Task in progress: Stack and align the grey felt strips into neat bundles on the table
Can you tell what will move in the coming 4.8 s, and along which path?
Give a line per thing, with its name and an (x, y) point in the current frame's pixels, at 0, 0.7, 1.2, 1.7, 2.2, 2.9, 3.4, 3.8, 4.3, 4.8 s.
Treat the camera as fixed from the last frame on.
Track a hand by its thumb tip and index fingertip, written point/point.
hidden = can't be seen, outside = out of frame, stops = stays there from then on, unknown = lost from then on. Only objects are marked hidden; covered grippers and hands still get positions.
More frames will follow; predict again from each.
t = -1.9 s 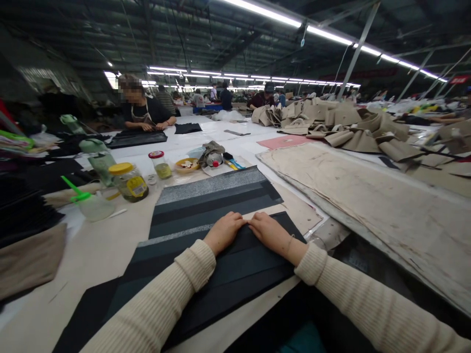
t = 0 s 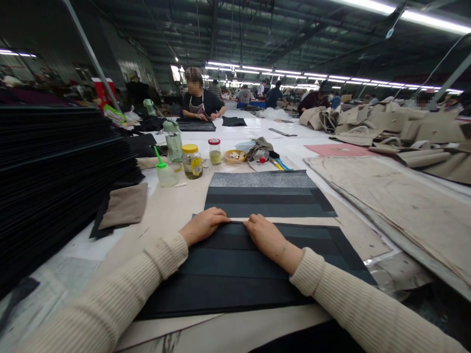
dark grey fabric panel: (252, 261) (245, 262) (246, 263) (248, 262) (255, 263) (243, 260) (255, 246) (246, 234) (259, 270) (259, 270)
left hand: (222, 222)/(232, 223) (194, 222)/(205, 222) (186, 221)/(195, 222) (185, 221)/(194, 221) (183, 213)/(189, 211) (194, 222)/(197, 223) (186, 216)/(187, 212) unknown
right hand: (250, 228)/(248, 230) (230, 227)/(227, 230) (215, 226)/(211, 229) (201, 225)/(197, 228) (206, 224)/(207, 221) (219, 223)/(218, 224) (333, 220)/(328, 220) (394, 267)/(378, 249) (360, 278)/(344, 266) (302, 209)/(290, 203)

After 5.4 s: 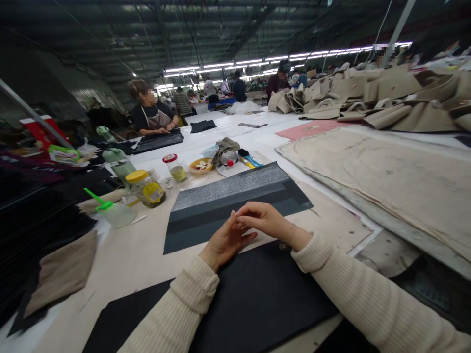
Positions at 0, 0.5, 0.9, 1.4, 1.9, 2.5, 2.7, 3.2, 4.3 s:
left hand: (235, 211)/(251, 212) (238, 212)/(242, 209) (240, 214)/(241, 209) (240, 214)/(242, 209) (240, 214)/(241, 209) (241, 214)/(241, 209) (240, 214)/(240, 209) (242, 215)/(242, 209) (241, 218)/(242, 209)

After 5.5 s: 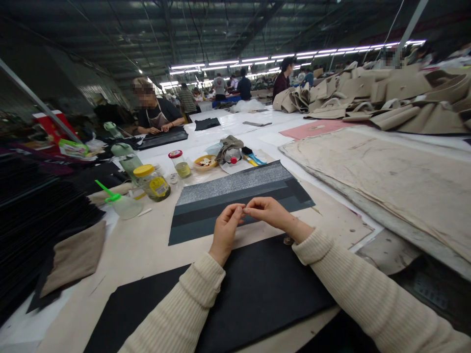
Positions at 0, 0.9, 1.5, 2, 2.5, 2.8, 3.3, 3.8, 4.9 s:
dark grey fabric panel: (238, 196) (238, 196) (238, 196) (238, 196) (237, 205) (231, 203) (202, 215) (119, 249) (248, 274)
left hand: (241, 209)/(244, 208) (244, 211)/(246, 217) outside outside (292, 212)/(290, 198) (280, 190)/(281, 192) unknown
right hand: (244, 212)/(246, 215) (252, 203)/(254, 206) (316, 214)/(309, 212) (318, 219)/(314, 223) (308, 209)/(298, 200) (289, 201)/(285, 193) (284, 205)/(283, 192) (308, 192)/(292, 208) (321, 230)/(315, 226)

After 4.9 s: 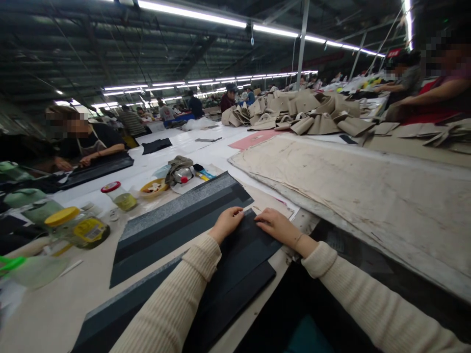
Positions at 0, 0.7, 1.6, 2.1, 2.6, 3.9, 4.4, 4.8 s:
dark grey fabric panel: (193, 289) (194, 272) (190, 277) (194, 285) (198, 282) (186, 297) stops
left hand: (242, 214)/(245, 211) (247, 216)/(253, 213) (246, 217)/(251, 215) (230, 227)/(238, 224) (219, 236)/(228, 231) (186, 260)/(197, 253) (179, 266)/(188, 261) (156, 280)/(167, 273)
right hand: (259, 224)/(255, 223) (259, 224)/(255, 222) (254, 219)/(246, 204) (253, 220)/(245, 219) (248, 224)/(248, 224) (207, 252)/(213, 249) (188, 264)/(194, 262) (181, 271)/(186, 267)

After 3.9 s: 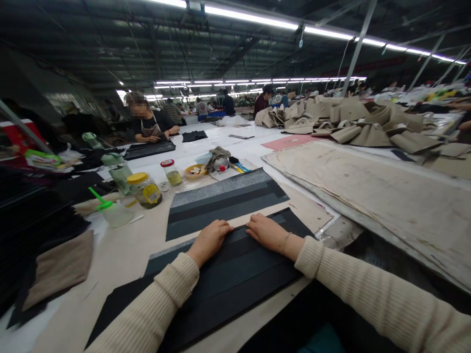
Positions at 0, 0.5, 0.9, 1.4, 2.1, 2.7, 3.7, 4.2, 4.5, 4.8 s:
dark grey fabric panel: (227, 263) (231, 262) (230, 263) (233, 263) (239, 262) (240, 261) (242, 260) (228, 261) (218, 220) (220, 274)
left hand: (229, 233)/(237, 230) (223, 236)/(229, 235) (204, 242)/(211, 240) (190, 247)/(200, 243) (158, 260)/(171, 254) (143, 268)/(160, 261) (148, 266)/(155, 261) (143, 264)/(147, 263) (81, 264)/(89, 253) outside
right hand: (248, 231)/(250, 230) (231, 236)/(233, 237) (225, 240)/(227, 239) (213, 245)/(217, 245) (194, 255)/(198, 253) (173, 265)/(178, 262) (160, 267)/(164, 257) (243, 223)/(245, 225) (291, 198)/(285, 194) (310, 265)/(292, 257)

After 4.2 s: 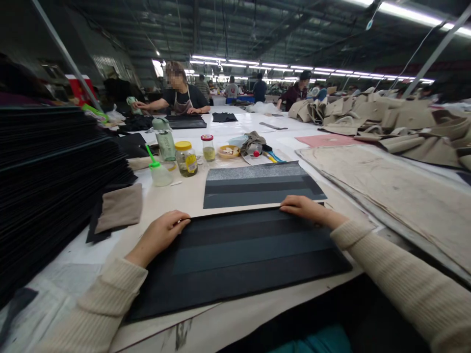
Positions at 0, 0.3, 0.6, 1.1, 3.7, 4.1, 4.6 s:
dark grey fabric panel: (250, 241) (251, 201) (245, 249) (275, 270) stops
dark grey fabric panel: (261, 184) (261, 184) (261, 184) (261, 184) (259, 215) (263, 236) (267, 236)
left hand: (190, 222)/(190, 222) (156, 206)/(157, 199) (131, 283)/(143, 276) (233, 233)/(229, 239) (319, 208)/(319, 201) (296, 208)/(295, 197) (314, 209)/(320, 205)
right hand: (281, 209)/(280, 211) (351, 195)/(341, 189) (357, 264)/(339, 251) (337, 246)/(322, 242) (323, 188)/(311, 197) (332, 213)/(323, 200) (347, 223)/(340, 215)

